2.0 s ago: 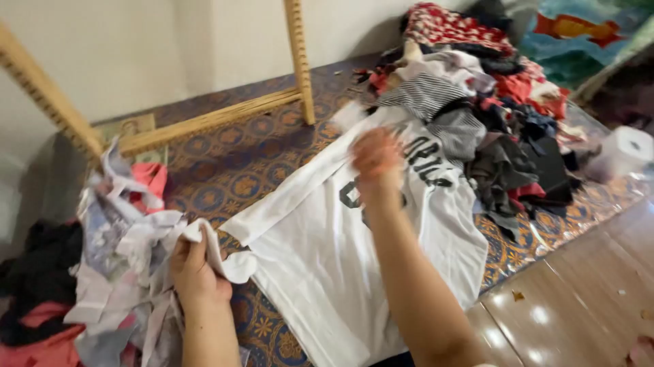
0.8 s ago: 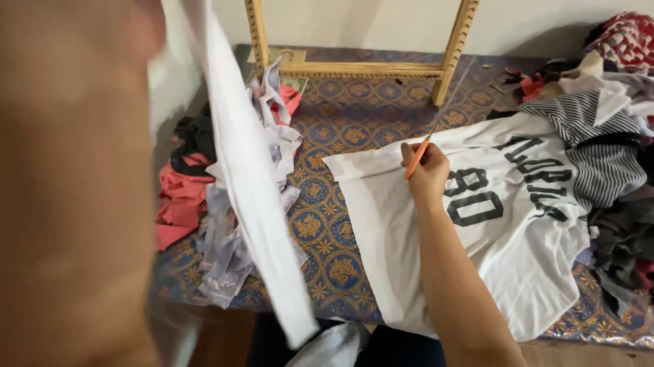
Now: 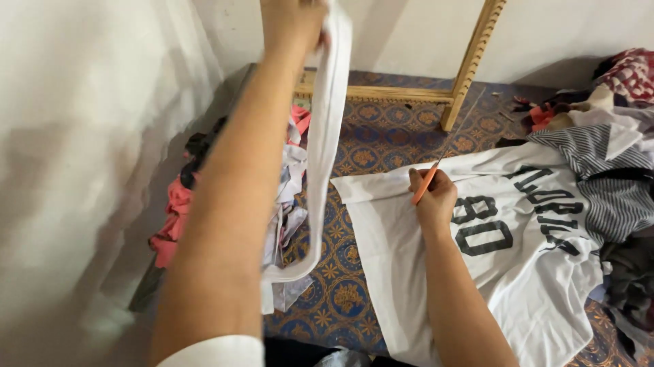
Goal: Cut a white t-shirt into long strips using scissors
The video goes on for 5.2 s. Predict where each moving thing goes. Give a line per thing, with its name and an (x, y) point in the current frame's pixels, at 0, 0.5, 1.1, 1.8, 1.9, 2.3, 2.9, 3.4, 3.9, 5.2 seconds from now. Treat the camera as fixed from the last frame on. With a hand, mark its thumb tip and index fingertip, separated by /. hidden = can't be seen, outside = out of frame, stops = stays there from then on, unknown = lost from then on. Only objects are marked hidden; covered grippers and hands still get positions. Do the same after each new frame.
orange-handled scissors: (434, 169) (432, 167) (422, 172) (424, 173) (424, 173) (424, 174) (423, 173) (423, 173) (439, 170) (560, 219)
white t-shirt printed FLORIDA 80: (475, 245) (475, 245) (475, 245) (475, 245) (475, 245) (475, 245) (475, 245) (475, 245) (475, 245) (458, 208)
long white fabric strip: (322, 163) (313, 213) (318, 200) (319, 216) (318, 218) (319, 217) (323, 205) stops
bunch of lilac floral fabric scraps: (289, 194) (289, 194) (289, 194) (289, 194) (289, 194) (289, 194) (255, 208) (257, 202) (260, 197) (257, 191)
left hand: (328, 44)/(322, 38) (290, 187)/(287, 181) (303, 273)/(301, 269) (291, 307)/(284, 290) (293, 309)/(285, 303) (289, 324)/(286, 318) (311, 312)/(308, 302) (291, 268)/(292, 237) (304, 257)/(300, 232) (434, 151)/(423, 124)
right hand: (411, 172)/(417, 176) (411, 172)/(413, 177) (403, 177)/(404, 181) (403, 178)/(405, 183) (404, 178)/(404, 183) (403, 178)/(404, 184) (400, 178)/(406, 184) (400, 178)/(405, 184) (414, 168)/(419, 176) (529, 230)/(539, 229)

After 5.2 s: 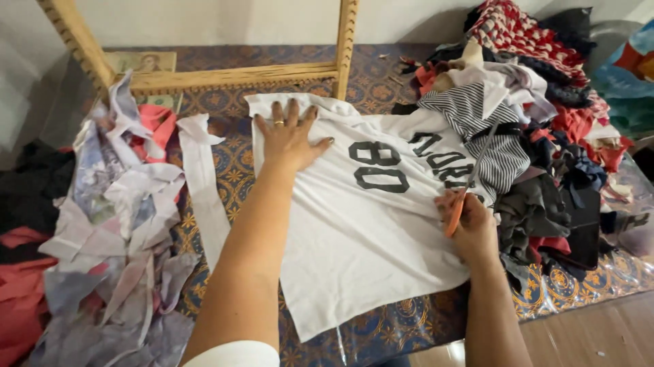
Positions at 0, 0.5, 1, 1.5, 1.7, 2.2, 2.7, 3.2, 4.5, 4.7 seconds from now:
orange-handled scissors: (463, 191) (497, 194) (469, 284) (492, 324) (490, 304) (438, 158) (454, 152) (429, 140) (393, 179) (393, 177)
white t-shirt printed FLORIDA 80: (368, 199) (363, 201) (369, 208) (372, 221) (373, 231) (371, 249) (375, 220) (371, 211) (376, 229) (379, 224)
left hand: (331, 139)/(314, 109) (329, 142)/(323, 140) (316, 359)/(319, 334) (308, 345)/(310, 342) outside outside (346, 167)/(315, 135) (323, 142)/(307, 127) (271, 132)/(272, 136) (303, 135)/(281, 118)
right hand: (438, 208)/(447, 205) (462, 201)/(481, 207) (451, 286)/(455, 294) (474, 349)/(473, 328) (465, 333)/(471, 316) (422, 174)/(428, 176) (441, 169)/(454, 174) (425, 163)/(441, 154) (377, 202)/(390, 205) (376, 200)/(388, 204)

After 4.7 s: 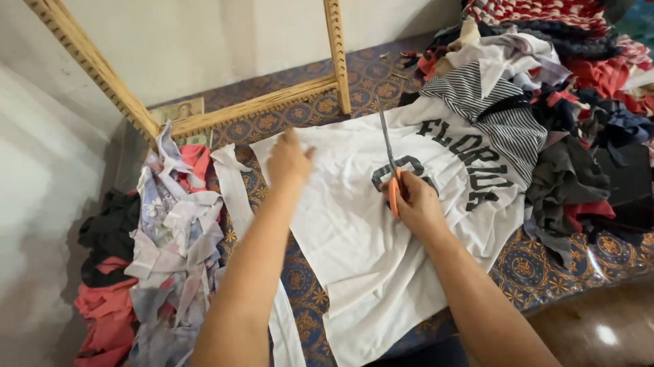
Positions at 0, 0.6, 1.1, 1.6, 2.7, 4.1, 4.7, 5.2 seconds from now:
orange-handled scissors: (393, 171) (429, 157) (435, 152) (446, 207) outside outside outside outside
white t-shirt printed FLORIDA 80: (393, 216) (376, 206) (376, 196) (376, 196) (371, 213) stops
left hand: (313, 149)/(293, 137) (328, 151)/(314, 124) (353, 185)/(330, 152) (395, 315)/(372, 259) (344, 358)/(346, 346) (357, 358)/(344, 341) (353, 350)/(354, 349) (351, 348)/(352, 348)
right hand: (381, 194)/(393, 196) (409, 169)/(429, 176) (427, 165)/(440, 167) (441, 232)/(457, 227) outside outside outside outside

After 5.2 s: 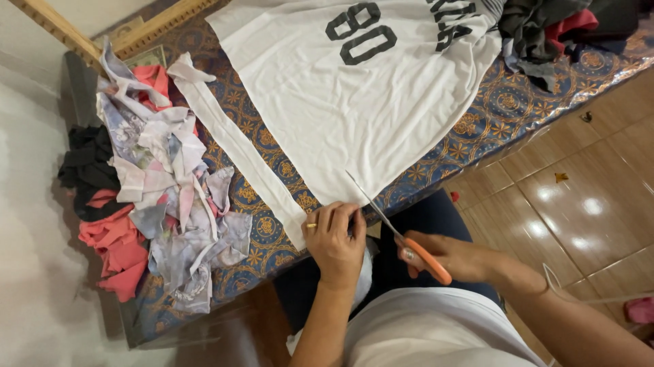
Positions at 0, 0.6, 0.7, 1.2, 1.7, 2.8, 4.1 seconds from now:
orange-handled scissors: (400, 236) (391, 234) (390, 233) (392, 233) (390, 231) (372, 215) (368, 203)
right hand: (401, 256)/(409, 271) (390, 250)/(406, 266) (392, 250)/(408, 265) (394, 255)/(408, 266) (393, 247)/(409, 264) (372, 236)/(385, 253) (367, 218)/(386, 240)

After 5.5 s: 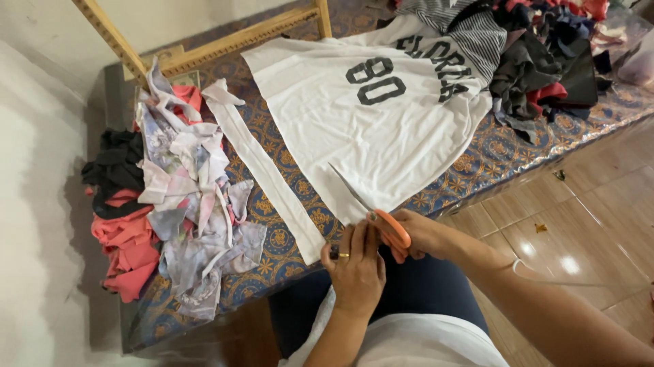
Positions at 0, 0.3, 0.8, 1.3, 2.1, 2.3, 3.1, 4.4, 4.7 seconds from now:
orange-handled scissors: (373, 212) (368, 199) (364, 201) (363, 200) (348, 178) (348, 180) (331, 159) (323, 153) (330, 159)
left hand: (376, 254)/(371, 221) (374, 254)/(371, 223) (374, 254)/(371, 224) (376, 255)/(372, 227) (376, 256)/(372, 227) (377, 256)/(373, 227) (378, 261)/(374, 230) (387, 280)/(380, 243) (384, 251)/(374, 223)
right hand: (372, 215)/(389, 249) (370, 200)/(391, 245) (360, 204)/(387, 242) (357, 202)/(381, 240) (348, 176)/(369, 215) (345, 180)/(364, 215) (330, 156)/(352, 200) (323, 149)/(343, 189) (329, 152)/(349, 193)

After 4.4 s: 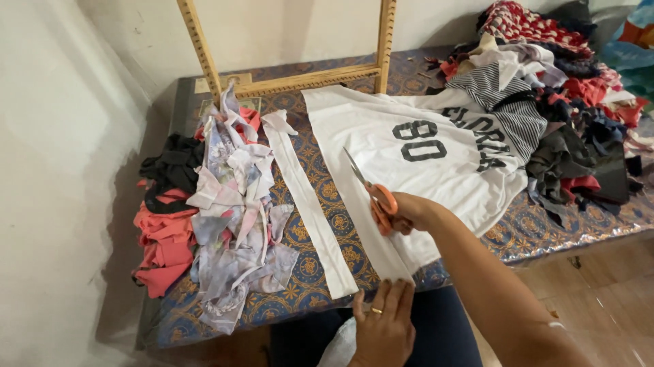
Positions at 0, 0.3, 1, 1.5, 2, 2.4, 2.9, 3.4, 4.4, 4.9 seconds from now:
orange-handled scissors: (369, 188) (375, 193) (362, 182) (360, 178) (355, 172) (352, 161) (358, 173) (352, 166) (354, 160) (348, 157)
left hand: (410, 321)/(410, 283) (416, 290)/(409, 260) (417, 305)/(414, 265) (414, 297)/(412, 260) (410, 296)/(412, 262) (414, 299)/(414, 265) (423, 279)/(419, 252) (429, 287)/(408, 239) (426, 289)/(410, 240) (426, 294)/(413, 242)
right hand: (371, 183)/(381, 224) (376, 187)/(387, 228) (365, 177)/(378, 222) (362, 175)/(376, 217) (357, 170)/(364, 203) (354, 154)/(361, 193) (361, 169)/(371, 210) (356, 162)/(368, 202) (355, 154)/(363, 190) (349, 152)/(361, 183)

